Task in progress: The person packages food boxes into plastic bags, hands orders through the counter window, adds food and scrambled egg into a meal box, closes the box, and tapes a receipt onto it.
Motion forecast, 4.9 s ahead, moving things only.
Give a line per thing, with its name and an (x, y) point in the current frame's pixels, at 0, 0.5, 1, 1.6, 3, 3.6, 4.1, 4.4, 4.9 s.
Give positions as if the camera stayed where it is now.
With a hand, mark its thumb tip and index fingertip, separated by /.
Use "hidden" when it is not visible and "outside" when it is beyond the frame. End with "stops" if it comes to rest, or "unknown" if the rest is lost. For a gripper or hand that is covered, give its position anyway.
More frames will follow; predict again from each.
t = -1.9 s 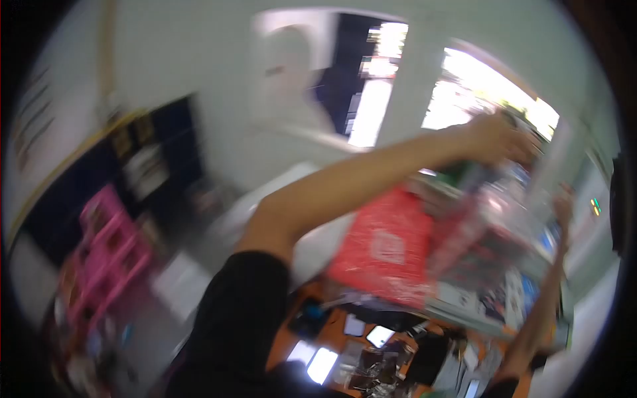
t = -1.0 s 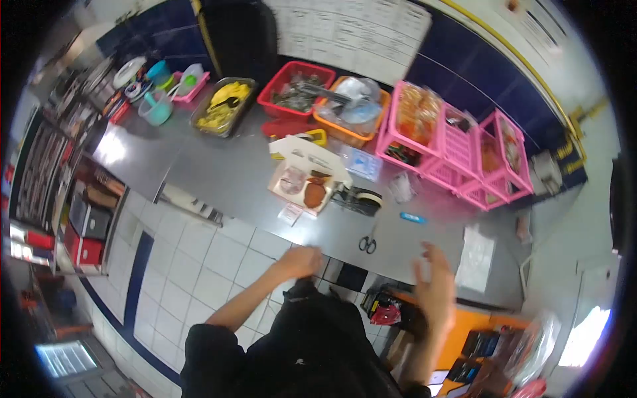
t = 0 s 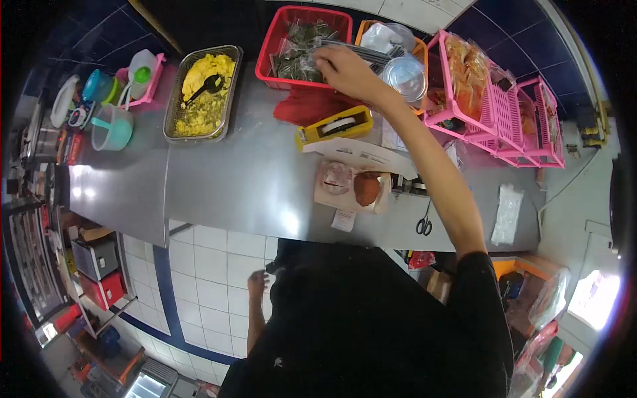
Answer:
black serving spoon: (208, 87) (208, 87) (208, 87) (208, 87) (208, 87) (214, 81) (229, 69) (218, 94) (206, 129)
small seaweed packet: hidden hidden (309, 62) (384, 196) (338, 160) (338, 163) stops
left hand: (261, 270)/(264, 270) (232, 246)/(237, 246) (228, 246)/(234, 244) (241, 251)/(245, 250) (295, 203)/(295, 182) (205, 90)/(199, 95) (219, 81)/(224, 73) (204, 106)/(209, 99) (200, 128)/(191, 130)
right hand: (320, 62)/(315, 58) (303, 82)/(319, 64) (299, 60)/(304, 61) (393, 195)/(392, 193) (340, 170)/(335, 159) (299, 169)/(298, 159) (222, 126)/(218, 134) (218, 131)/(217, 138) (217, 131)/(214, 138)

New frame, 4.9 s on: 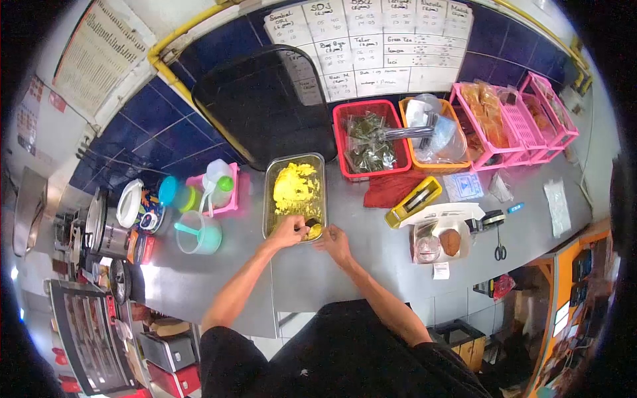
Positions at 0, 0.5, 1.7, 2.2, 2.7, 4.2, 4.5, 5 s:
black serving spoon: (311, 227) (297, 224) (292, 223) (309, 228) (325, 218) (429, 253) (339, 230) (291, 207)
blue highlighter: (516, 208) (516, 208) (516, 208) (516, 208) (516, 208) (516, 208) (516, 208) (523, 221)
scoop of scrambled egg: (315, 231) (305, 225) (309, 226) (314, 227) (332, 212) (445, 251) stops
left hand: (308, 227)/(300, 230) (295, 222)/(290, 228) (291, 230)/(287, 229) (307, 226)/(301, 230) (327, 221)/(327, 223) (448, 265)/(444, 263) (359, 243)/(354, 246) (332, 244)/(329, 241)
right hand: (324, 227)/(321, 234) (321, 231)/(320, 231) (320, 231)/(320, 236) (323, 231)/(323, 235) (386, 258)/(379, 262) (488, 261)/(483, 260) (509, 219)/(510, 211) (517, 223)/(525, 218)

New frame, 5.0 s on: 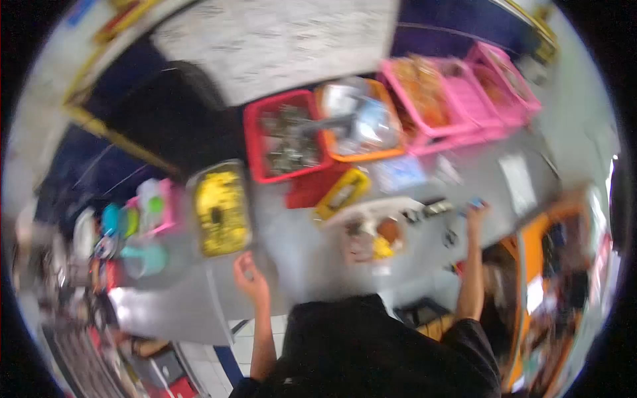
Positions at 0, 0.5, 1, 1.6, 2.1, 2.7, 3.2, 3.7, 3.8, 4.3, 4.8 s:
blue highlighter: (476, 204) (380, 282) (351, 293) (369, 281) (372, 280) (374, 282) (374, 278) (373, 279) (371, 281) stops
blue highlighter cap: hidden (405, 280) (426, 256) (446, 230) stops
left hand: (248, 259)/(247, 255) (378, 283)/(375, 282) (345, 288)/(350, 291) (365, 275)/(364, 274) (377, 273)/(372, 271) (380, 274)/(377, 276) (379, 269)/(377, 275) (378, 269)/(376, 275) (376, 270)/(374, 276) stops
right hand: (469, 206)/(479, 200) (394, 281)/(393, 279) (425, 289)/(423, 296) (395, 278)/(398, 266) (387, 277)/(386, 260) stops

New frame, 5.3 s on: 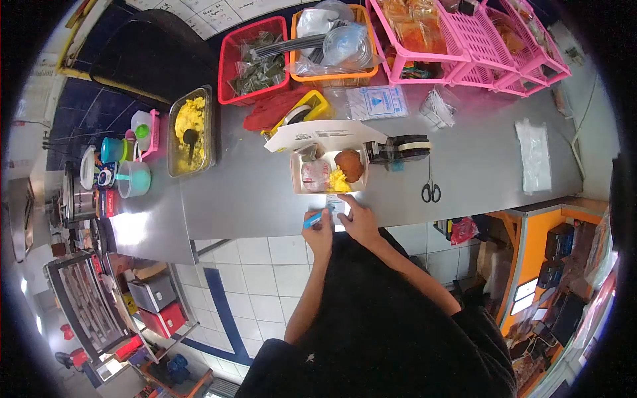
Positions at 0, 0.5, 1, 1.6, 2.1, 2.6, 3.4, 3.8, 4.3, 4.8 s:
blue highlighter: (314, 219) (307, 220) (314, 222) (308, 224) (313, 225) (302, 226) (312, 225) (308, 225) (297, 227) (261, 188)
left hand: (326, 210)/(325, 216) (318, 210)/(317, 216) (325, 212)/(325, 219) (319, 214)/(320, 220) (325, 215)/(325, 221) (309, 215)/(310, 222) (325, 215)/(325, 222) (319, 214)/(319, 221) (302, 217)/(306, 225) (253, 180)/(261, 196)
right hand: (341, 216)/(342, 196) (340, 216)/(341, 195) (340, 216)/(341, 195) (340, 217)/(341, 196) (342, 216)/(342, 196) (342, 217)/(341, 195) (341, 218)/(341, 195) (341, 218)/(341, 195) (342, 217)/(342, 196) (373, 135)/(374, 124)

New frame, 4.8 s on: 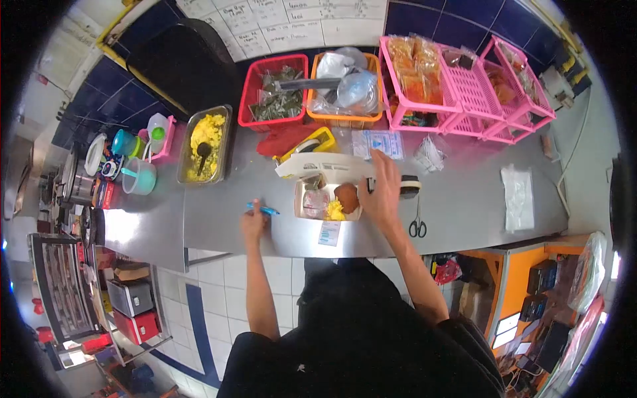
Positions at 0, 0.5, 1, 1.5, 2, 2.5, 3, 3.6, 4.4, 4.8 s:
cardboard meal box: (327, 194) (327, 207) (322, 206) (321, 209) (323, 209) (326, 210) (327, 208) (326, 207) (324, 206) (319, 205)
blue highlighter: (263, 209) (269, 177) stops
left hand: (258, 200)/(262, 215) (305, 208)/(289, 191) (304, 196)/(288, 190) (300, 207)/(286, 194) (301, 232)/(311, 204) (303, 230)/(313, 216) (306, 234)/(311, 219) (304, 231)/(305, 221) (304, 230)/(303, 221) (285, 156)/(283, 155)
right hand: (373, 168)/(374, 159) (343, 235)/(339, 220) (341, 204)/(362, 193) (339, 212)/(354, 200) (328, 233)/(323, 206) (340, 230)/(336, 217) (343, 228)/(346, 216) (345, 229)/(347, 220) (324, 230)/(320, 224) (322, 228)/(320, 225)

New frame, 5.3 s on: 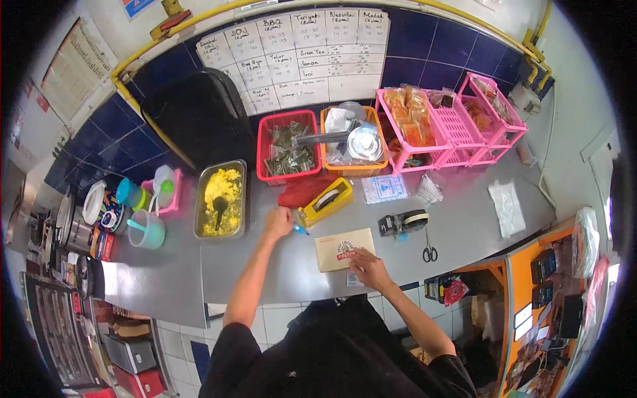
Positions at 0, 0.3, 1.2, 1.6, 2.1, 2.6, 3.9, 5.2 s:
paper receipt: (354, 279) (354, 279) (358, 274) (353, 267) (347, 245) (347, 247) (347, 247) (366, 247)
left hand: (293, 220)/(290, 221) (337, 263)/(336, 259) (351, 271)/(344, 262) (349, 270)/(345, 271) (344, 252)/(343, 234) (352, 267)/(341, 252) (294, 218)/(291, 220) (299, 273)/(292, 271)
right hand: (352, 267)/(351, 265) (355, 266)/(354, 262) (357, 274)/(368, 269) (359, 271)/(361, 259) (354, 259)/(350, 240) (353, 257)/(344, 240) (350, 266)/(342, 241) (373, 261)/(373, 241)

